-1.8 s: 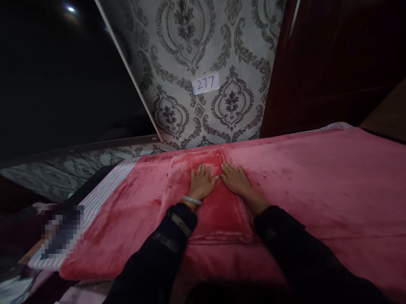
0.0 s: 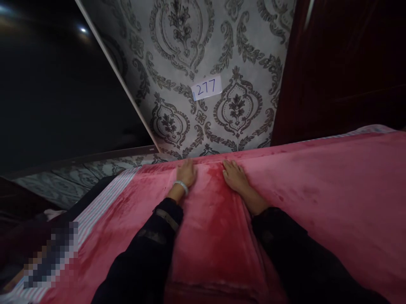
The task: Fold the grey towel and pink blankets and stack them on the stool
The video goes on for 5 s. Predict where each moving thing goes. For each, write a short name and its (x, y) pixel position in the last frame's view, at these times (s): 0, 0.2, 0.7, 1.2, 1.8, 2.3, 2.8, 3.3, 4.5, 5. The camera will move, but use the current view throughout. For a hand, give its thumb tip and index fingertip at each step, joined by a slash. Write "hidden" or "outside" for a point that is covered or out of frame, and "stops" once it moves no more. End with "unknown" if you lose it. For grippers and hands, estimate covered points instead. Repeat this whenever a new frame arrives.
left hand: (205, 169)/(204, 162) (220, 173)/(221, 164) (184, 175)/(179, 170) (213, 195)/(211, 180) (176, 204)/(171, 192) (230, 248)/(225, 220) (169, 250)/(167, 226) (161, 235)/(162, 214) (210, 187)/(208, 173) (219, 181)/(211, 171)
right hand: (224, 171)/(221, 163) (226, 172)/(223, 164) (226, 174)/(223, 165) (226, 187)/(222, 175) (226, 198)/(224, 184) (234, 243)/(230, 217) (233, 242)/(231, 216) (239, 220)/(232, 197) (234, 179)/(228, 166) (232, 186)/(228, 175)

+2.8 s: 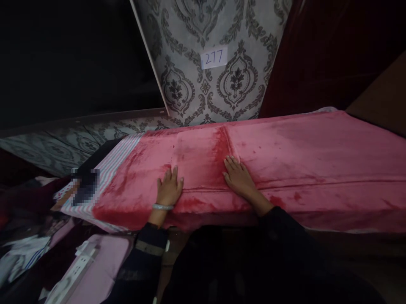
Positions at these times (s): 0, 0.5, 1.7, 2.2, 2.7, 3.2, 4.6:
left hand: (181, 179)/(177, 168) (175, 170)/(173, 160) (210, 141)/(208, 133) (215, 140)/(209, 134) (217, 135)/(216, 130) (229, 155)/(223, 146) (175, 175)/(169, 166)
right hand: (225, 173)/(224, 160) (230, 160)/(225, 148) (228, 137)/(224, 129) (226, 143)/(222, 137) (225, 143)/(222, 137) (226, 143)/(222, 137) (219, 167)/(218, 157)

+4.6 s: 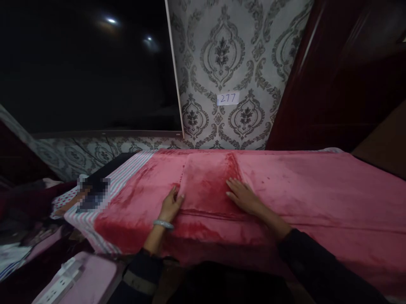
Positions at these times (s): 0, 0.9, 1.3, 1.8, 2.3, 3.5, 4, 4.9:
pink fleece blanket: (244, 179) (240, 182) (244, 180) (238, 155) (222, 182) (216, 186) (219, 185) (220, 183)
left hand: (183, 194)/(178, 184) (187, 174)/(184, 173) (196, 163)/(193, 153) unknown
right hand: (228, 192)/(226, 182) (211, 215)/(199, 191) (223, 205)/(214, 188) (240, 142)/(233, 127) (177, 211)/(175, 195) (176, 215)/(173, 201) (208, 182)/(207, 177) (205, 185)/(210, 193)

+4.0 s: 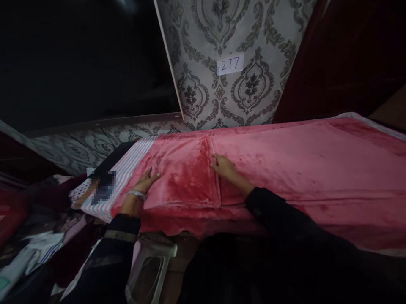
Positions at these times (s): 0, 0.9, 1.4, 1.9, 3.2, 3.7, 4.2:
pink fleece blanket: (225, 165) (227, 164) (229, 165) (232, 160) (232, 160) (232, 160) (248, 151)
right hand: (214, 164)/(212, 158) (211, 167)/(217, 174) (213, 179)/(220, 185) (207, 168)/(205, 159) (199, 169)/(202, 155) (296, 168)/(290, 158) outside

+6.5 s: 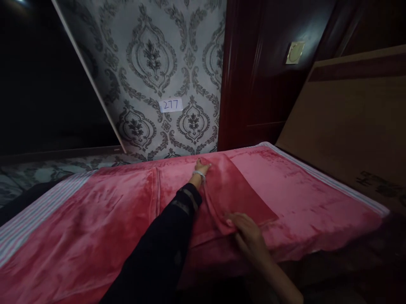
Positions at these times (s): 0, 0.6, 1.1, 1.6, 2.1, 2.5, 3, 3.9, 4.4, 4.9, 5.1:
pink fleece blanket: (200, 201) (188, 205) (182, 206) (180, 203) (171, 208) (167, 211) (167, 209) stops
right hand: (237, 226)/(225, 218) (215, 237)/(198, 229) (201, 243)/(186, 233) (196, 242)/(186, 232) (247, 228)/(239, 223) (218, 237)/(213, 226) (214, 227)/(208, 225) (227, 228)/(219, 225) (220, 230)/(214, 224) (200, 208)/(198, 209) (198, 201)/(196, 206)

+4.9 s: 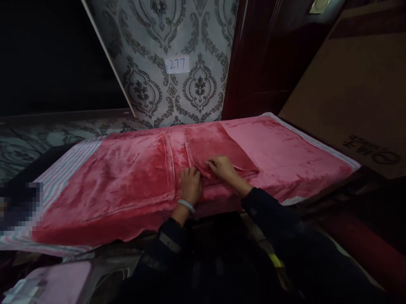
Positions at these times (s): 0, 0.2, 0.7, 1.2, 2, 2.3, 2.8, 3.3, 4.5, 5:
left hand: (198, 178)/(203, 178) (197, 177)/(202, 179) (198, 178)/(203, 179) (198, 173)/(198, 178) (190, 168)/(192, 170) (198, 173)/(192, 159) (194, 171)/(197, 164) (193, 174)/(198, 165) (192, 177)/(200, 169) (192, 178)/(199, 171)
right hand: (207, 160)/(205, 162) (206, 154)/(204, 159) (208, 175)/(203, 171) (204, 169)/(201, 170) (204, 163)/(205, 165) (203, 165)/(203, 167) (235, 160)/(231, 162) (243, 164)/(240, 165) (225, 182)/(222, 173) (230, 176)/(223, 169)

